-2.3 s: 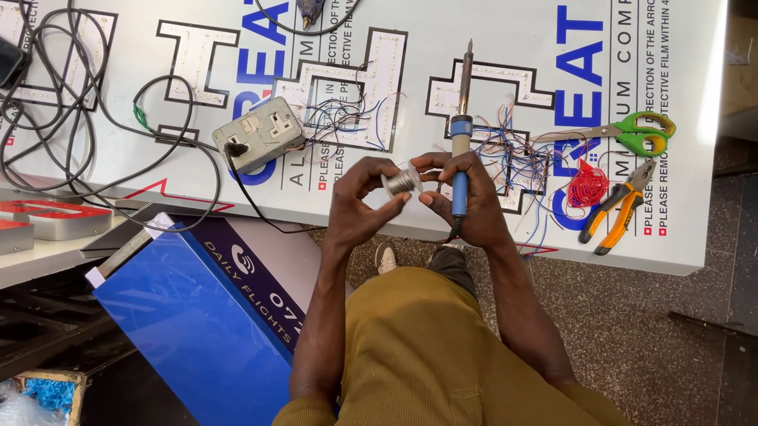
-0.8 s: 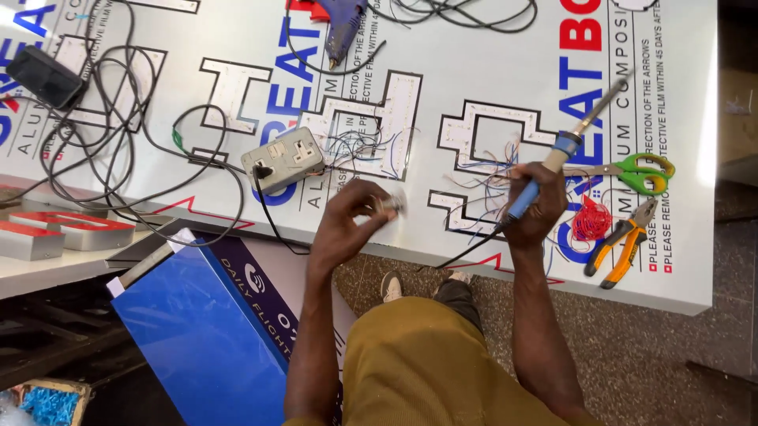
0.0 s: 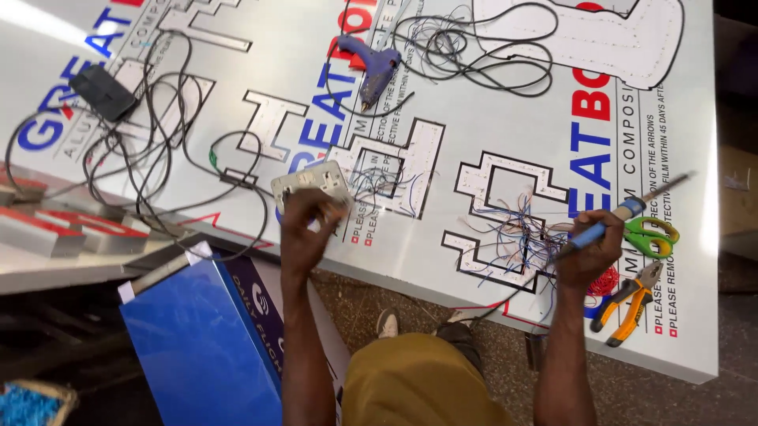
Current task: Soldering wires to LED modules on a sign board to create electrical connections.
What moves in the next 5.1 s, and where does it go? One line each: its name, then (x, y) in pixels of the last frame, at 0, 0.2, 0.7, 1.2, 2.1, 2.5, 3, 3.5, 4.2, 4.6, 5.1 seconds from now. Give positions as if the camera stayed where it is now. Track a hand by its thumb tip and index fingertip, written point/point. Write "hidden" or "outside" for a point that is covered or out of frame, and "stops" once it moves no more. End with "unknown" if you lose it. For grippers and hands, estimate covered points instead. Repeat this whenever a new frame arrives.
blue-handled soldering iron: (628, 211) (599, 203) (586, 206) (546, 200) (496, 186) (455, 186) (495, 196) (486, 188) (592, 241) (619, 269) (650, 285)
solder spool with yellow label: (332, 211) (290, 200) (366, 200) (383, 202) stops
left hand: (345, 213)/(334, 200) (260, 195)/(282, 184) (381, 196)/(364, 189) (395, 206)/(391, 192) (421, 234)/(426, 234) (430, 227)/(423, 202) (462, 227)/(473, 224) (456, 228)/(458, 228) (453, 226)/(455, 219) (508, 239)/(511, 238) (543, 227)/(545, 226)
right hand: (586, 211)/(587, 216) (561, 208)/(563, 211) (544, 218)/(544, 221) (506, 214)/(504, 220) (468, 206)/(466, 210) (443, 212)/(437, 211) (470, 218)/(465, 215) (463, 212)/(461, 216) (564, 266)/(559, 252) (587, 300)/(594, 275) (619, 315)/(625, 288)

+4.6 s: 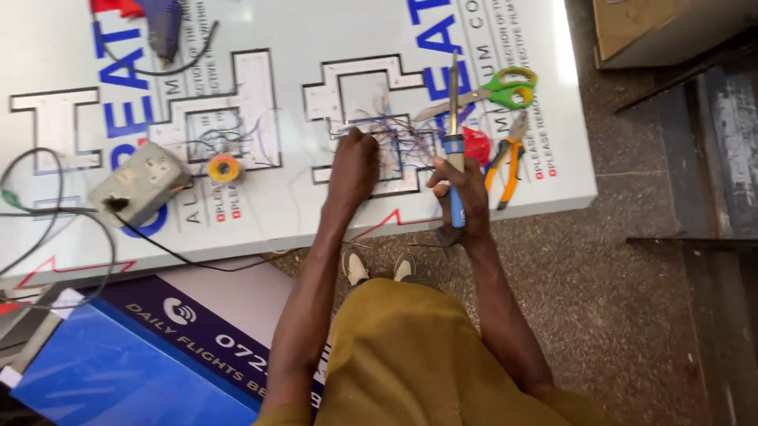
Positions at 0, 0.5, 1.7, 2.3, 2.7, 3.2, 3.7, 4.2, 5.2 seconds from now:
blue-handled soldering iron: (454, 146) (485, 148) (389, 157) (382, 160) (384, 164) (384, 165) (383, 165) (384, 167) (400, 153)
thin dark wire piece: hidden hidden (283, 155) (291, 152) (296, 153) (296, 154) (297, 154) (299, 156) (222, 95)
left hand: (374, 155)/(376, 153) (396, 129)/(397, 127) (280, 161)/(281, 160) (290, 159)/(290, 157) (294, 159)/(294, 158) (295, 159)/(295, 158) (296, 160)/(297, 159) (297, 162)/(298, 162) (249, 129)/(245, 129)
right hand: (437, 189)/(436, 162) (469, 190)/(466, 161) (424, 156)/(403, 148) (419, 165)/(405, 157) (422, 167)/(412, 160) (422, 170)/(413, 161) (421, 169)/(412, 161) (423, 172)/(413, 164) (436, 154)/(416, 150)

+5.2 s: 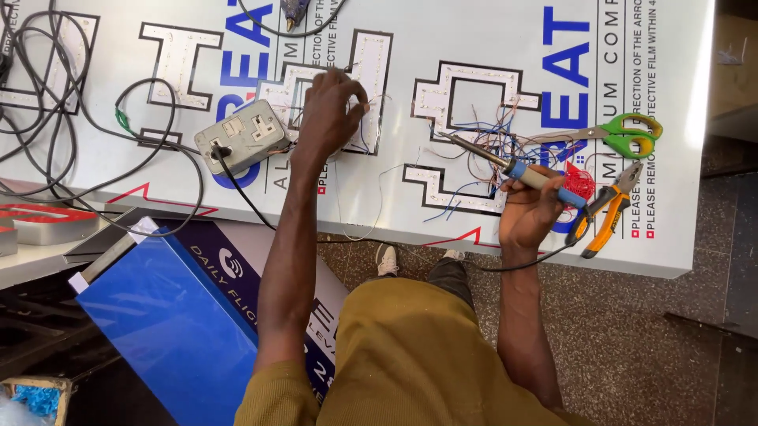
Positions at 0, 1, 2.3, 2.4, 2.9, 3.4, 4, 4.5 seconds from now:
blue-handled soldering iron: (516, 169) (584, 189) (499, 183) (498, 184) (497, 184) (499, 186) (503, 185) (511, 182)
thin dark wire piece: hidden hidden (417, 144) (419, 145) (421, 145) (423, 147) (423, 147) (395, 134)
left hand: (367, 107)/(363, 106) (493, 133)/(500, 128) (413, 147)/(415, 144) (413, 147)/(417, 144) (418, 149)/(420, 144) (420, 147)/(422, 145) (419, 148)/(422, 145) (390, 133)/(392, 135)
right hand: (561, 180)/(533, 170) (628, 221)/(599, 198) (550, 197)/(521, 183) (548, 196)/(519, 183) (542, 196)/(516, 185) (544, 198)/(518, 188) (549, 199)/(521, 186) (562, 197)/(529, 181)

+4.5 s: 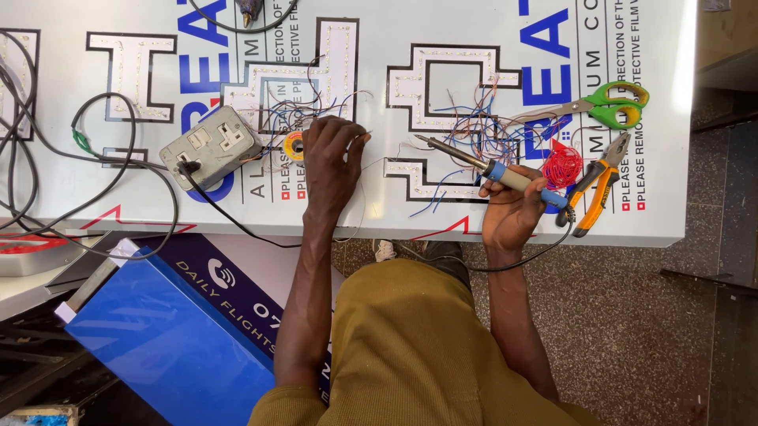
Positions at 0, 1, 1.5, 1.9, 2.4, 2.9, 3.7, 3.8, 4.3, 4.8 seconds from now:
blue-handled soldering iron: (495, 170) (563, 152) (639, 119) (579, 148) (581, 164) (533, 99) (562, 121) (529, 124) (489, 130) (491, 125)
thin dark wire piece: (370, 133) (358, 98) hidden hidden hidden hidden hidden hidden hidden hidden
thin dark wire piece: hidden hidden hidden hidden (511, 129) (491, 129) (379, 83) (398, 84) (406, 118) (437, 170)
left hand: (364, 132)/(366, 133) (352, 108)/(350, 98) (435, 147)/(428, 147) (462, 142)/(472, 137) (508, 131)/(506, 132) (490, 129)/(496, 132) (374, 91)/(387, 84) (390, 101)/(401, 96) (404, 129)/(413, 121) (426, 173)/(435, 171)
right hand: (548, 183)/(514, 168) (614, 169)/(585, 151) (664, 140)/(658, 129) (612, 172)/(598, 156) (606, 196)/(597, 173) (495, 132)/(502, 136) (518, 153)/(519, 157) (478, 162)/(494, 166) (442, 163)/(460, 175) (446, 171)/(466, 177)

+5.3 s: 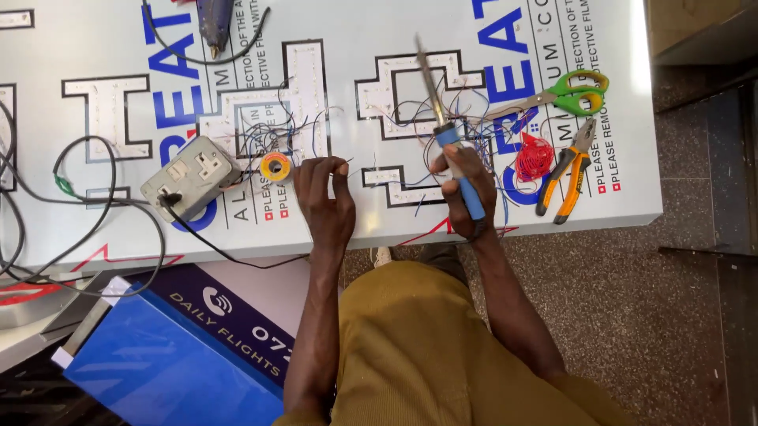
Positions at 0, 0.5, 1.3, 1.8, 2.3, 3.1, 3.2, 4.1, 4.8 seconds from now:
blue-handled soldering iron: (447, 137) (467, 168) (454, 175) (452, 176) (452, 176) (461, 175) (467, 175) (480, 175) (487, 174)
thin dark wire piece: (349, 161) (366, 157) (372, 155) (371, 155) (371, 158) (364, 161) (341, 160) (309, 122) hidden
left hand: (337, 163)/(344, 165) (360, 162)/(363, 161) (367, 161)/(369, 158) (367, 162)/(368, 158) (368, 163)/(370, 163) (359, 167)/(363, 165) (335, 167)/(339, 164) (299, 124)/(298, 128) (373, 172)/(369, 164)
right hand: (451, 185)/(445, 150) (509, 176)/(498, 169) (494, 182)/(484, 177) (494, 182)/(484, 177) (493, 182)/(484, 176) (503, 182)/(492, 179) (512, 182)/(498, 176) (519, 183)/(510, 178) (535, 183)/(518, 177)

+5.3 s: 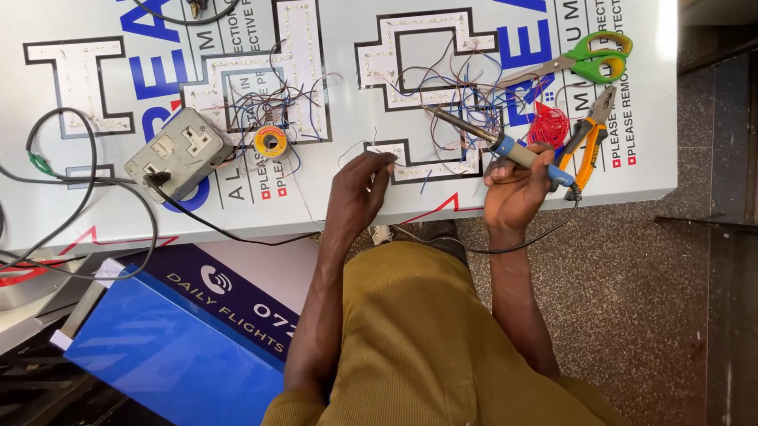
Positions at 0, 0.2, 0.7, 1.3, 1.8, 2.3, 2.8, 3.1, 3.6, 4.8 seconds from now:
blue-handled soldering iron: (502, 144) (505, 143) (441, 114) (458, 117) (470, 154) (457, 155) (454, 157) (453, 159) (455, 157) (481, 148)
thin blue wire piece: hidden (381, 146) (394, 148) (377, 145) (383, 181) (373, 181) (378, 182) (378, 183) (377, 181) (296, 132)
left hand: (391, 167)/(399, 160) (372, 153)/(371, 146) (380, 153)/(379, 150) (342, 142)/(321, 142) (357, 150)/(356, 147) (361, 149)/(362, 145) (369, 149)/(371, 146) (368, 149)/(370, 147) (369, 149)/(371, 147) (295, 103)/(286, 110)
right hand: (555, 160)/(532, 150) (556, 158)/(533, 146) (408, 154)/(414, 141) (446, 153)/(438, 133) (510, 166)/(495, 152) (495, 166)/(482, 154) (493, 169)/(479, 157) (492, 170)/(479, 157) (494, 168)/(480, 156) (522, 161)/(506, 149)

